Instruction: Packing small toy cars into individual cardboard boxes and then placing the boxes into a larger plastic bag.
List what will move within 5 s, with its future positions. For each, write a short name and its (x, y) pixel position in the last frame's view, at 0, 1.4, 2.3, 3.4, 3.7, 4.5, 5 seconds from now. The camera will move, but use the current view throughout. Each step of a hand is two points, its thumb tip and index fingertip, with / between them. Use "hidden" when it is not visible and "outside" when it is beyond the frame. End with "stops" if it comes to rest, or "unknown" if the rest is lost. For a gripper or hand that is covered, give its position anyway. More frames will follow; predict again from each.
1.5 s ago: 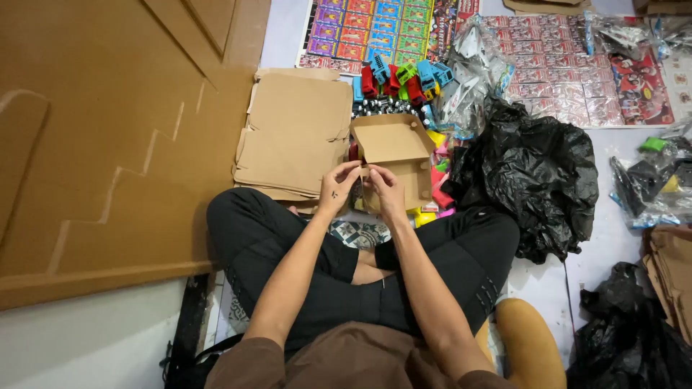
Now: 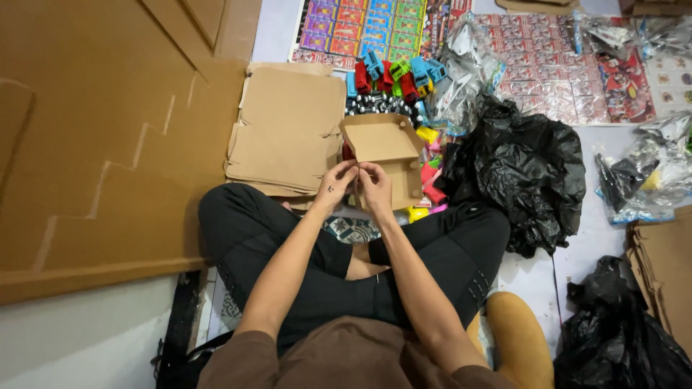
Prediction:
open brown cardboard box: (383, 158) (374, 147) (357, 135) (360, 138) (364, 142) (315, 128) (311, 140)
left hand: (358, 166)/(356, 161) (353, 164)/(347, 160) (352, 163)/(344, 160) (348, 159)/(344, 161) (347, 159)/(345, 158) (289, 152)/(288, 152) (349, 152)/(347, 139)
right hand: (360, 171)/(360, 164) (352, 166)/(363, 162) (349, 168)/(352, 166) (346, 173)/(346, 172) (344, 173)/(345, 173) (419, 154)/(418, 150) (475, 164)/(486, 156)

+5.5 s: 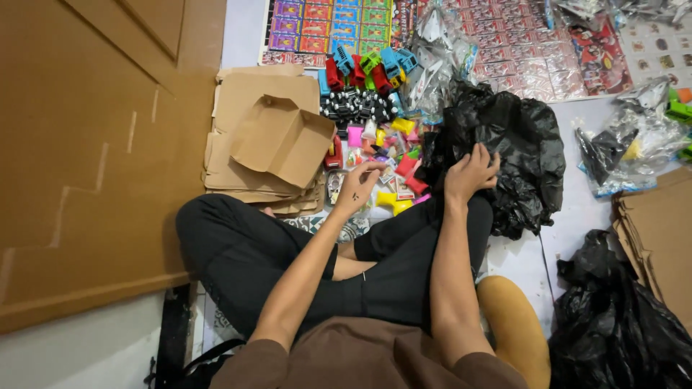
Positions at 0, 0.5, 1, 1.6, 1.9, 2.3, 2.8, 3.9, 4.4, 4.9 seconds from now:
small black plastic bag: (454, 151) (362, 145) (371, 166) (356, 185) (354, 180) (351, 179) (354, 194) (347, 152) (335, 164) (344, 157)
light blue toy bus body: (389, 63) (389, 63) (389, 63) (389, 63) (389, 63) (389, 63) (389, 63) (378, 50) (332, 145) (318, 137)
left hand: (378, 170)/(386, 164) (348, 141)/(339, 139) (348, 172)/(325, 150) (356, 193)/(351, 175) (349, 194)/(355, 178) (329, 176)/(322, 157) (352, 189)/(353, 161) (324, 155)/(338, 147) (329, 147)/(308, 121) (311, 127)/(314, 123)
right hand: (470, 152)/(476, 141) (400, 164)/(402, 147) (400, 166)/(417, 158) (366, 180)/(371, 171) (360, 183)/(367, 167) (381, 182)/(380, 171) (362, 184)/(374, 158) (371, 78)/(373, 63) (349, 153)/(359, 129) (355, 102)/(353, 94)

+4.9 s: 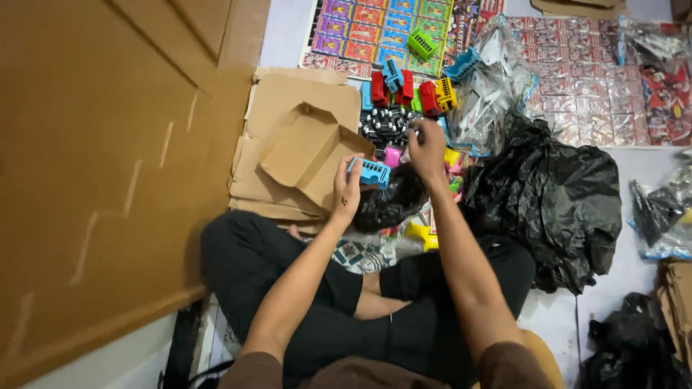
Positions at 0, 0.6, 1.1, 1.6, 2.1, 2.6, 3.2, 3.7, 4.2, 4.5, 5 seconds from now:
light blue toy bus body: (370, 173) (370, 143) (366, 148) (362, 153) (360, 160) (367, 167) (395, 223) (397, 224) (388, 212) (398, 222) (395, 223)
green toy bus body: (422, 43) (422, 39) (457, 85) (452, 114) stops
black toy chassis with white wheels: hidden hidden hidden hidden (411, 131) (424, 143) (410, 222) (411, 222) (422, 216) (425, 209) (415, 216)
left hand: (364, 161)/(367, 155) (359, 145)/(361, 143) (350, 144)/(353, 143) (348, 147)/(348, 144) (347, 155)/(348, 150) (355, 160)/(351, 155) (388, 215)/(388, 199) (408, 226)/(396, 200) (373, 208)/(371, 188) (390, 218)/(376, 184) (397, 225)/(382, 191)
right hand: (409, 133)/(410, 125) (422, 61)/(427, 29) (449, 107)/(469, 81) (451, 112)/(459, 105) (397, 151)/(398, 132) (433, 148)/(432, 141) (426, 218)/(431, 206) (417, 223)/(419, 207) (447, 222)/(425, 206) (427, 225)/(432, 204) (406, 233)/(415, 216)

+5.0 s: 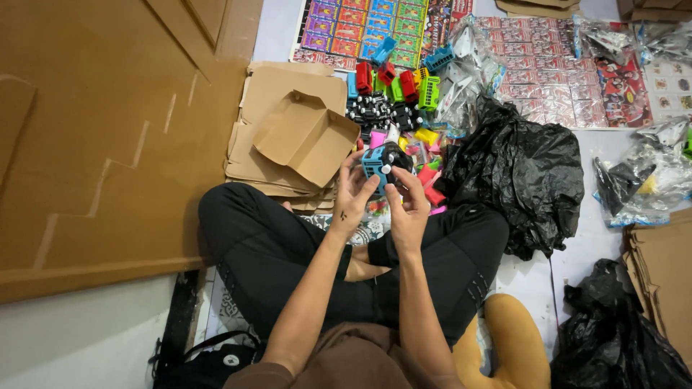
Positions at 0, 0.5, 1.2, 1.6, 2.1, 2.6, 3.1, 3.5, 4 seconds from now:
light blue toy bus body: (374, 166) (363, 185) (370, 171) (367, 173) (367, 174) (360, 168) (365, 167) (369, 157) (378, 175)
black toy chassis with white wheels: (394, 169) (403, 174) (395, 171) (395, 165) (394, 167) (397, 170) (388, 172) (394, 170) (409, 177)
left hand: (377, 179)/(363, 150) (365, 183)/(355, 168) (375, 157)/(381, 161) (383, 165)/(380, 170) (379, 167)/(380, 174) (381, 163)/(375, 167) (372, 159)/(385, 160) (394, 167)/(396, 163) (405, 191)/(405, 176)
right hand: (386, 185)/(393, 169) (421, 183)/(409, 174) (401, 178)/(398, 173) (402, 171)/(400, 174) (397, 171)/(396, 174) (390, 183)/(405, 161) (402, 176)/(404, 170) (401, 178)/(406, 172) (419, 179)/(421, 174)

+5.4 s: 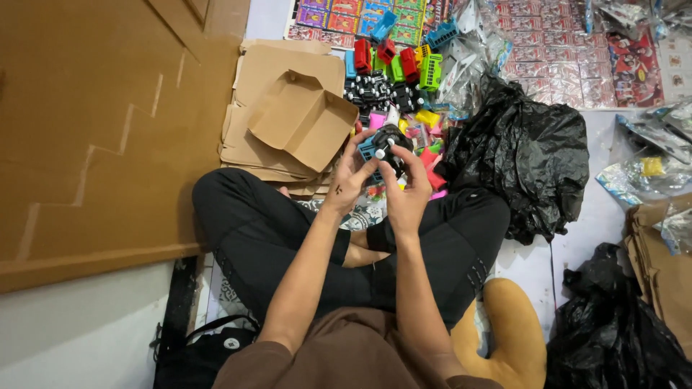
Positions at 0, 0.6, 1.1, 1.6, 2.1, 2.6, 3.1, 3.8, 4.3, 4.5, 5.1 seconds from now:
light blue toy bus body: (369, 153) (362, 151) (378, 141) (386, 141) (371, 147) (373, 147) (392, 149) (400, 148) (396, 150) (409, 149) (397, 154)
black toy chassis with white wheels: (389, 153) (372, 153) (375, 151) (384, 152) (367, 158) (365, 158) (361, 154) (366, 155) (366, 153) (362, 147) (366, 155)
left hand: (379, 160)/(373, 130) (353, 142)/(357, 127) (353, 150)/(356, 129) (363, 152)/(362, 130) (355, 148)/(351, 131) (356, 146)/(358, 141) (350, 144)/(357, 126) (386, 163)/(373, 135) (377, 160)/(363, 125) (368, 152)/(361, 133) (352, 146)/(358, 136)
right hand: (377, 162)/(392, 147) (368, 167)/(387, 142) (392, 161)/(407, 143) (401, 163)/(415, 144) (384, 170)/(392, 153) (390, 161)/(394, 157) (411, 160)/(405, 152) (414, 163)/(415, 148) (393, 167)/(410, 158) (405, 164)/(435, 143) (393, 166)/(415, 142)

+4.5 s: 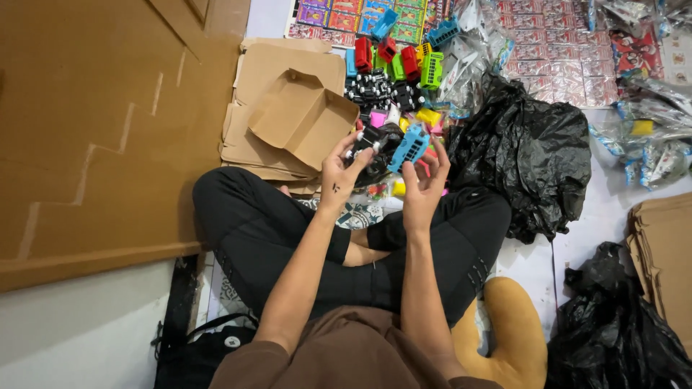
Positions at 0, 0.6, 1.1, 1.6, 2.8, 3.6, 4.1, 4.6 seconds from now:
light blue toy bus body: (410, 148) (398, 152) (388, 154) (389, 158) (384, 152) (386, 153) (379, 151) (374, 146)
black toy chassis with white wheels: (363, 146) (367, 153) (376, 154) (380, 160) (390, 163) (382, 163) (374, 158) (367, 156)
left hand: (370, 150)/(362, 132) (353, 144)/(359, 135) (376, 150)/(376, 137) (384, 154)/(372, 126) (386, 159)/(391, 138) (367, 144)/(375, 135) (359, 139)/(367, 133) (353, 138)/(353, 122)
right hand: (406, 163)/(436, 142) (394, 165)/(417, 141) (387, 167)/(409, 141) (396, 167)/(403, 146) (389, 176)/(396, 154) (405, 162)/(400, 146) (386, 158)/(385, 147) (380, 164)/(387, 147)

